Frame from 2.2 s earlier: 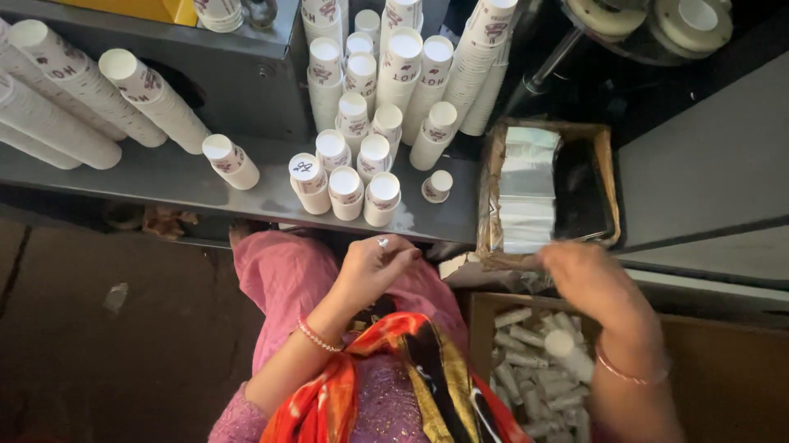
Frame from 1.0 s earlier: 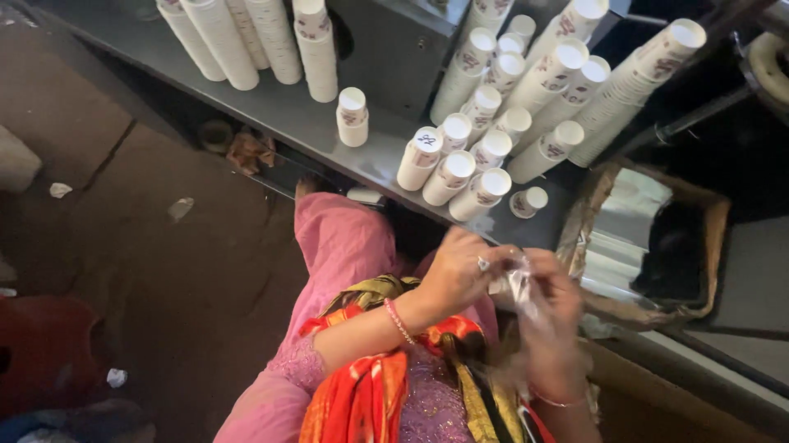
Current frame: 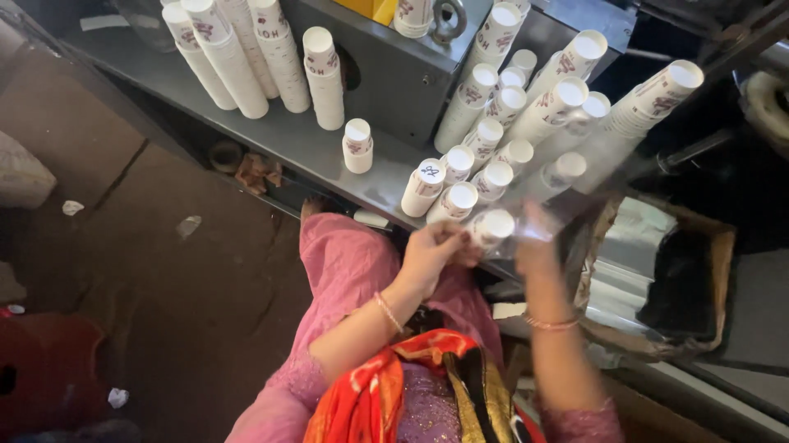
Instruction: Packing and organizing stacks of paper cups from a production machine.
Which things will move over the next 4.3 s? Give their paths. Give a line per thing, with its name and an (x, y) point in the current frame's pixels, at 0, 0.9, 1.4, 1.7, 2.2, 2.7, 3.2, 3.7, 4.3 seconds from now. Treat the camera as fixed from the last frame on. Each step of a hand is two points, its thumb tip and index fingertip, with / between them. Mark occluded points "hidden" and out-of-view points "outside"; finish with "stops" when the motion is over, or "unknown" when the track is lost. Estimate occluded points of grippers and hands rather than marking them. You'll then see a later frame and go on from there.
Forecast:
short stack of paper cups: (489, 229) (489, 337) hidden hidden hidden hidden hidden hidden hidden
short stack of paper cups: (493, 181) (493, 181) (493, 181) (493, 181) (493, 181) (490, 179) (480, 234) stops
clear plastic sleeve: (524, 230) (492, 329) hidden hidden hidden hidden hidden hidden hidden
clear plastic sleeve: hidden hidden hidden hidden (565, 273) (475, 299) (489, 311) (493, 346) (508, 266)
left hand: (462, 236)/(469, 235) (506, 300)/(503, 290) (494, 260)/(495, 264) (478, 254)/(475, 261) (537, 253)/(536, 251) (478, 267)/(467, 275) (473, 297)/(482, 289) (475, 308)/(474, 311) (470, 276)/(473, 274)
right hand: (503, 213)/(506, 213) (527, 300)/(535, 293) (629, 249)/(626, 250) (613, 235)/(610, 231) (583, 303)/(590, 295) (501, 189)/(513, 178) (504, 257)/(513, 240) (503, 309)/(498, 312) (517, 241)/(517, 241)

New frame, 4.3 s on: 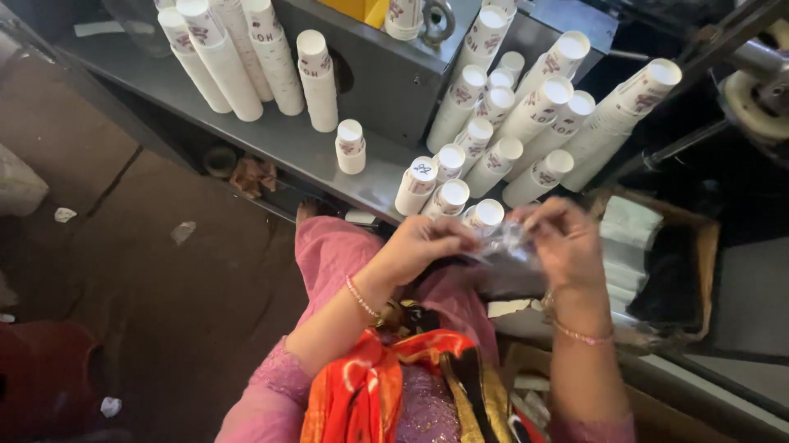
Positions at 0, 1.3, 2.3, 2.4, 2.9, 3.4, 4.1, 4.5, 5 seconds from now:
short stack of paper cups: (485, 218) (563, 338) hidden hidden hidden hidden hidden hidden hidden
short stack of paper cups: (494, 166) (494, 166) (494, 166) (494, 166) (497, 166) (480, 211) (480, 211) (480, 211) (475, 237)
clear plastic sleeve: (508, 249) (562, 333) hidden hidden hidden hidden hidden hidden hidden
clear plastic sleeve: hidden hidden (535, 282) (513, 280) (459, 314) (483, 297) (489, 291) (521, 225) (497, 254)
left hand: (471, 258)/(473, 257) (497, 277)/(496, 268) (518, 256)/(525, 252) (503, 254)/(508, 253) (471, 289)/(467, 285) (472, 293)/(493, 275) (487, 301)/(476, 294) (484, 225)/(488, 224) (454, 237)/(455, 237)
right hand: (517, 224)/(518, 224) (555, 328)/(575, 321) (551, 289)/(550, 280) (531, 281)/(529, 277) (504, 164)/(522, 158) (495, 259)/(500, 237) (484, 268)/(487, 271) (517, 201)/(519, 195) (486, 233)/(483, 226)

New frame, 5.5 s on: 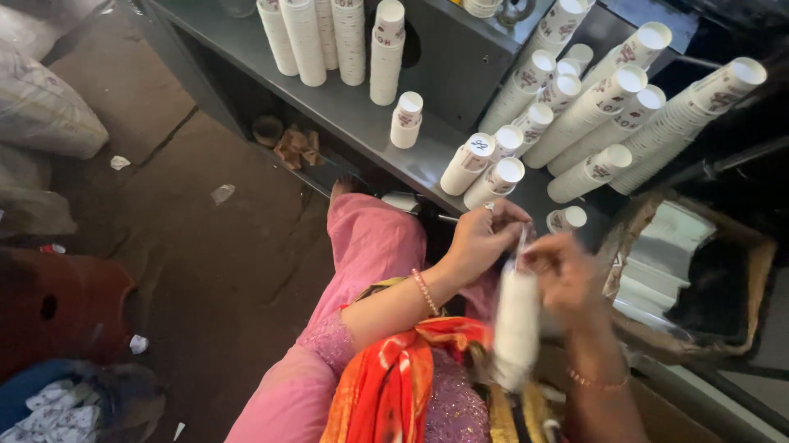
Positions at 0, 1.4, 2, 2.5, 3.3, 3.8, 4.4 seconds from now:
short stack of paper cups: (589, 172) (557, 199) (533, 204) stops
clear plastic sleeve: hidden hidden hidden hidden (618, 268) (567, 280) (553, 290)
left hand: (516, 230)/(522, 223) (516, 181)/(503, 180) (506, 190)/(504, 184) (494, 212)/(493, 207) (595, 242)/(592, 243) (548, 261)/(566, 246) (541, 303)/(532, 296)
right hand: (531, 249)/(534, 245) (576, 195)/(601, 186) (554, 222)/(575, 213) (703, 235)/(697, 229) (659, 286)/(641, 282) (568, 275)/(569, 269) (542, 247)/(543, 253)

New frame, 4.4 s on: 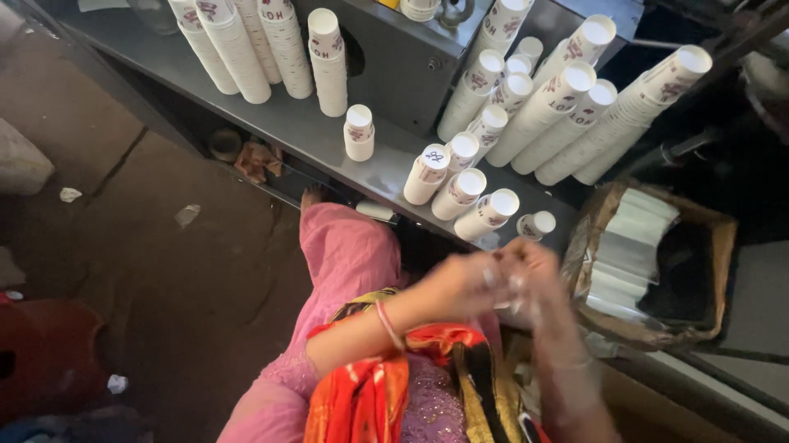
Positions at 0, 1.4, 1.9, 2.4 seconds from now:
short stack of paper cups: (487, 214) (583, 337) hidden hidden
clear plastic sleeve: (514, 293) (582, 329) hidden hidden
left hand: (503, 311)/(493, 304) (519, 274)/(528, 266) unknown
right hand: (500, 250)/(502, 256) (573, 322)/(585, 315) (700, 242)/(704, 247) (694, 225)/(712, 214)

